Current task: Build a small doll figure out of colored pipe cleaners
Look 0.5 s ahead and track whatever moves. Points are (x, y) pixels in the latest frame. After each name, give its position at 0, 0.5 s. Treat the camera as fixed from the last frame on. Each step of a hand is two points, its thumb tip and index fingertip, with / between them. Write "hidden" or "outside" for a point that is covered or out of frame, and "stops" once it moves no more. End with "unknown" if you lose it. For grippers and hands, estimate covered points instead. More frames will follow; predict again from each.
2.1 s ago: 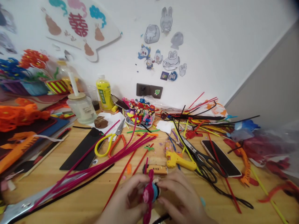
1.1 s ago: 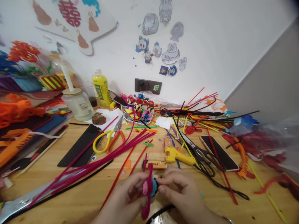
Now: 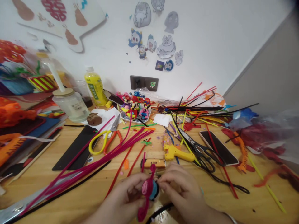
pipe cleaner doll with magenta headdress: (149, 189) (148, 179)
left hand: (152, 203)/(154, 191) (152, 191)/(153, 174)
right hand: (160, 182)/(158, 189) (171, 167)/(169, 173)

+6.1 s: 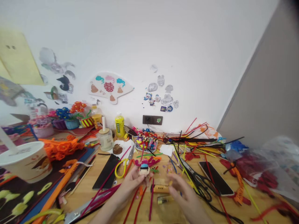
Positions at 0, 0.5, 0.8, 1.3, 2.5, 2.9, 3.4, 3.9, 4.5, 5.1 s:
pipe cleaner doll with magenta headdress: (144, 168) (153, 141) (153, 143) (153, 143) (153, 144) (154, 146) (160, 149) (160, 206) (157, 218) (157, 218)
black pipe cleaner length: hidden hidden hidden hidden hidden hidden hidden outside outside (174, 218)
left hand: (146, 176)/(148, 166) (151, 147)/(150, 136) (151, 148)/(153, 139) (150, 148)/(152, 140) (151, 151)/(152, 141) (151, 152)/(152, 143) (156, 155)/(159, 145) (132, 184)/(136, 182) (141, 199)/(144, 193) (167, 216)/(163, 220)

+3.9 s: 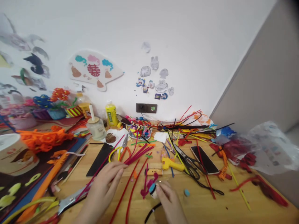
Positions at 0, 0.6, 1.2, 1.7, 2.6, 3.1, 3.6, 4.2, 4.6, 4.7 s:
pipe cleaner doll with magenta headdress: (152, 188) (149, 197) (149, 197) (149, 197) (150, 163) (155, 135) (147, 128) (149, 125) stops
black pipe cleaner length: (152, 210) (155, 212) (165, 196) (158, 181) (168, 158) (167, 135) (162, 124) (158, 119) (161, 118) (161, 119)
left hand: (124, 171)/(128, 169) (135, 183)/(138, 177) (158, 195)/(155, 198) (157, 183)/(159, 181) (148, 169)/(154, 158) (149, 139)/(158, 130) (144, 132)/(147, 120) (147, 130)/(136, 111) (154, 128)/(152, 119) (152, 125)/(151, 118)
right hand: (156, 183)/(152, 192) (163, 212)/(159, 206) (173, 196)/(171, 203) (159, 179)/(157, 182) (164, 156)/(160, 158) (159, 133)/(158, 135) (155, 127)/(154, 124) (153, 121)/(153, 131) (153, 122)/(152, 129) (153, 123)/(151, 128)

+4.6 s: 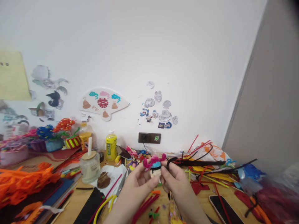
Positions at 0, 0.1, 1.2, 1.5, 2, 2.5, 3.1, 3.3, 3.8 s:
black pipe cleaner length: (170, 162) (169, 162) (159, 168) (160, 168) (160, 171) (167, 170) (168, 171) stops
left hand: (161, 176)/(159, 160) (159, 171)/(157, 158) (156, 168)/(154, 160) (157, 170)/(155, 161) (155, 169)/(156, 163) (156, 169)/(158, 161) (154, 169)/(158, 160) (155, 170)/(158, 173) (153, 169)/(156, 163)
right hand: (160, 166)/(158, 174) (160, 167)/(157, 172) (165, 168)/(163, 174) (163, 169)/(163, 174) (163, 172)/(162, 177) (165, 171)/(164, 170) (164, 172)/(164, 174) (166, 171)/(165, 175) (164, 172)/(164, 179)

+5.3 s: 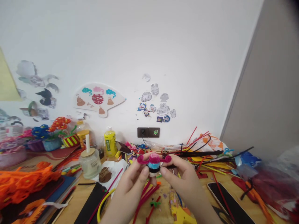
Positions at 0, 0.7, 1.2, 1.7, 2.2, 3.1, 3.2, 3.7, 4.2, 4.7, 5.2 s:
pipe cleaner doll with magenta headdress: (154, 166) (152, 161) (146, 171) (139, 202) (136, 209) stops
black pipe cleaner length: (168, 167) (165, 169) (151, 171) (158, 208) (163, 221) (163, 219) (160, 215) (160, 194) (150, 185) (138, 178) (148, 182)
black-handled scissors: hidden (213, 215) (213, 215) (213, 215) (213, 215) (213, 215) (213, 215) (208, 209) (207, 208) (215, 196) outside
left hand: (153, 165)/(156, 154) (149, 167)/(149, 152) (141, 168)/(144, 165) (133, 198)/(137, 202) outside outside outside (145, 214)/outside (142, 207)/(144, 218) (137, 202)/(143, 208) (141, 204)/(145, 213)
right hand: (162, 168)/(161, 172) (161, 167)/(159, 169) (158, 171)/(155, 176) (164, 210)/(161, 216) (167, 223)/outside (166, 223)/outside (167, 219)/(164, 217) (218, 221)/(209, 213) (224, 221)/(212, 203) (231, 213)/(220, 200) outside/(182, 211)

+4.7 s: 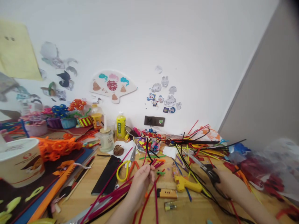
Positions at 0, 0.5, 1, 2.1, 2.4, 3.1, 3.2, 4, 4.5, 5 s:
black pipe cleaner length: (148, 151) (156, 155) (168, 166) (166, 177) stops
short black pipe cleaner piece: hidden hidden hidden (156, 173) (157, 171) (170, 189) (170, 190) (172, 193) (173, 195) (173, 199)
black-handled scissors: (209, 170) (180, 181) (170, 179) (175, 190) (195, 169) (201, 171) stops
left hand: (151, 164)/(154, 170) (154, 165)/(156, 173) (158, 172)/(158, 185) (157, 175)/(158, 182) (157, 174)/(158, 184) (168, 189)/(168, 201) (169, 190)/(169, 201) (171, 191)/(168, 195) (172, 194)/(169, 200) (170, 193)/(166, 198)
right hand: (219, 182)/(212, 175) (190, 203)/(183, 175) (177, 201)/(172, 174) (174, 197)/(172, 191) (201, 178)/(196, 168) (170, 188)/(169, 190) (171, 189)/(170, 193) (175, 192)/(174, 192) (177, 194)/(174, 195) (177, 195)/(174, 196)

